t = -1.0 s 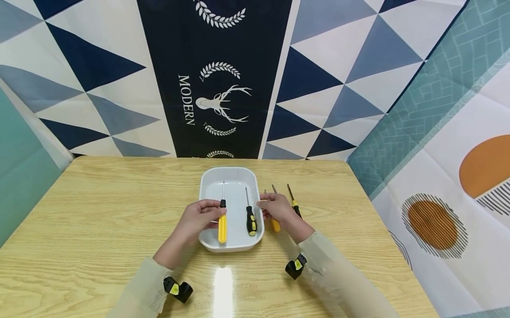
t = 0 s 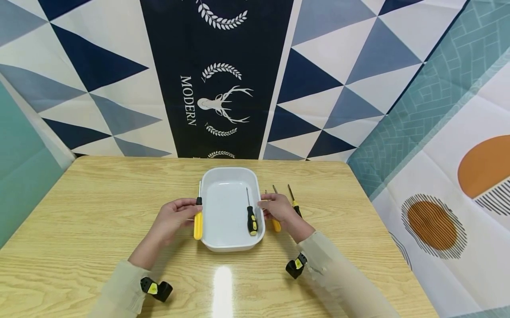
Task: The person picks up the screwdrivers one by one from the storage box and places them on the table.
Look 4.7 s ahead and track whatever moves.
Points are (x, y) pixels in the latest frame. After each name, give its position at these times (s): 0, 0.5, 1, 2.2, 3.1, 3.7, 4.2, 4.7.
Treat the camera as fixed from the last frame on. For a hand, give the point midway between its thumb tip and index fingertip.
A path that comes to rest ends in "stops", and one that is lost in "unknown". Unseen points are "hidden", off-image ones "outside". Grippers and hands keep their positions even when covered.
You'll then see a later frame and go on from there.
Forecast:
yellow-handled screwdriver: (198, 214) (183, 216) (168, 214) (141, 212) (138, 216) (134, 218) (133, 220) (129, 225)
left hand: (208, 205) (190, 206) (173, 206) (150, 209) (146, 215) (145, 219) (143, 221) (140, 218)

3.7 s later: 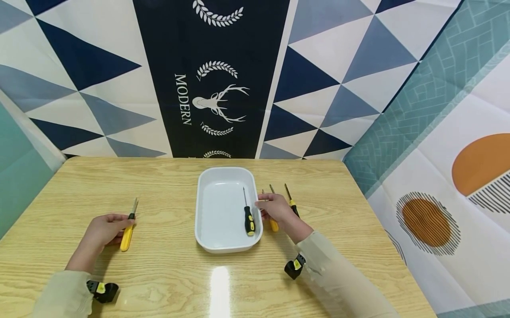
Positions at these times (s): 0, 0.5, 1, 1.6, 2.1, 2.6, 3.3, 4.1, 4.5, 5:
left hand: (140, 221) (138, 223) (134, 220) (141, 208) (154, 204) (174, 202) (203, 201) (233, 202) (244, 205) (250, 207)

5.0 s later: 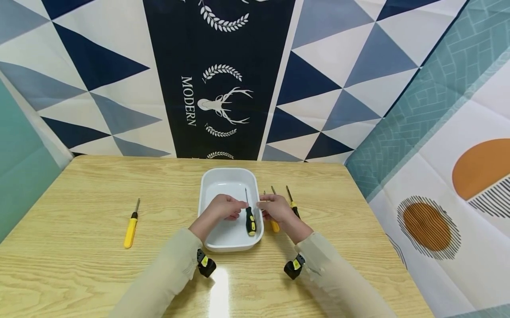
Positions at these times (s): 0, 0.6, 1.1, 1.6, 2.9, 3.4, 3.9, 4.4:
black-handled screwdriver with yellow patches: (249, 214) (249, 214) (249, 214) (248, 214) (250, 214) (251, 213) (248, 209) (242, 197)
left hand: (252, 207) (255, 210) (255, 212) (256, 214) (258, 218) (259, 219) (257, 215) (252, 203)

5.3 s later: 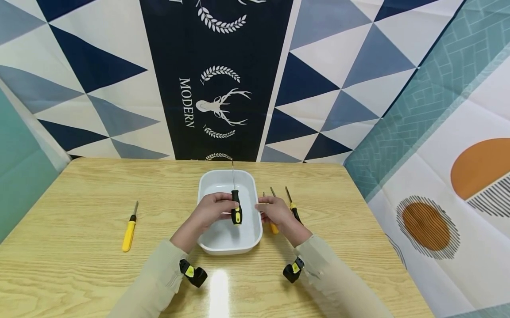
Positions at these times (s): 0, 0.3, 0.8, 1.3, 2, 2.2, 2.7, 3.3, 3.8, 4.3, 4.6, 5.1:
black-handled screwdriver with yellow patches: (235, 195) (232, 195) (222, 196) (212, 196) (194, 194) (188, 195) (180, 203) (168, 210) (158, 214) (155, 216) stops
left hand: (245, 202) (241, 203) (231, 204) (221, 204) (203, 201) (197, 203) (188, 209) (176, 216) (168, 219) (163, 221) stops

